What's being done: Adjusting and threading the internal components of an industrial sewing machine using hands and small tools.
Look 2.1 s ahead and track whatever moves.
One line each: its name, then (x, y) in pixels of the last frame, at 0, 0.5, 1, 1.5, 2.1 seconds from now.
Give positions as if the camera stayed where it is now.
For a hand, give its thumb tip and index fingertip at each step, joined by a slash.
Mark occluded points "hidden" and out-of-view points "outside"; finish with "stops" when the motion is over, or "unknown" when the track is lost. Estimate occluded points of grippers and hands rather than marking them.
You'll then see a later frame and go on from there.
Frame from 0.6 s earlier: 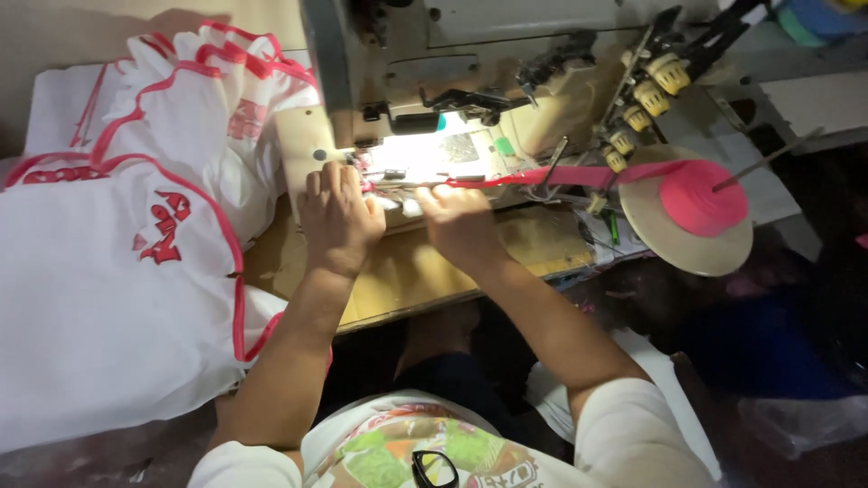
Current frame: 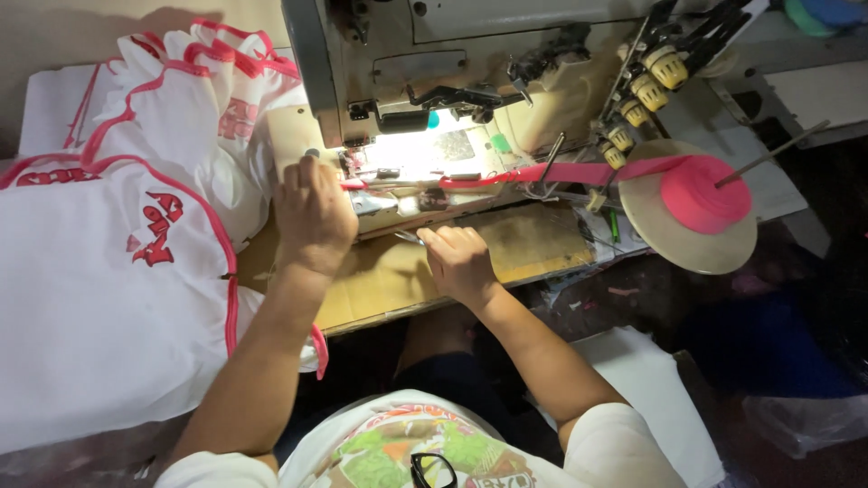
small metal thread snips: (411, 239) (422, 244) (423, 249) (422, 261) (422, 262)
crumpled white garment with pink trim: (210, 115) (210, 115) (204, 111) (192, 119) (213, 153)
left hand: (332, 184)/(326, 179) (313, 194)/(310, 190) (304, 78)/(303, 72) (283, 123)/(268, 103) (237, 343)/(210, 326)
right hand: (427, 243)/(420, 236) (431, 252)/(424, 243) (436, 255)/(428, 242) (434, 273)/(421, 253) (427, 269)/(428, 255)

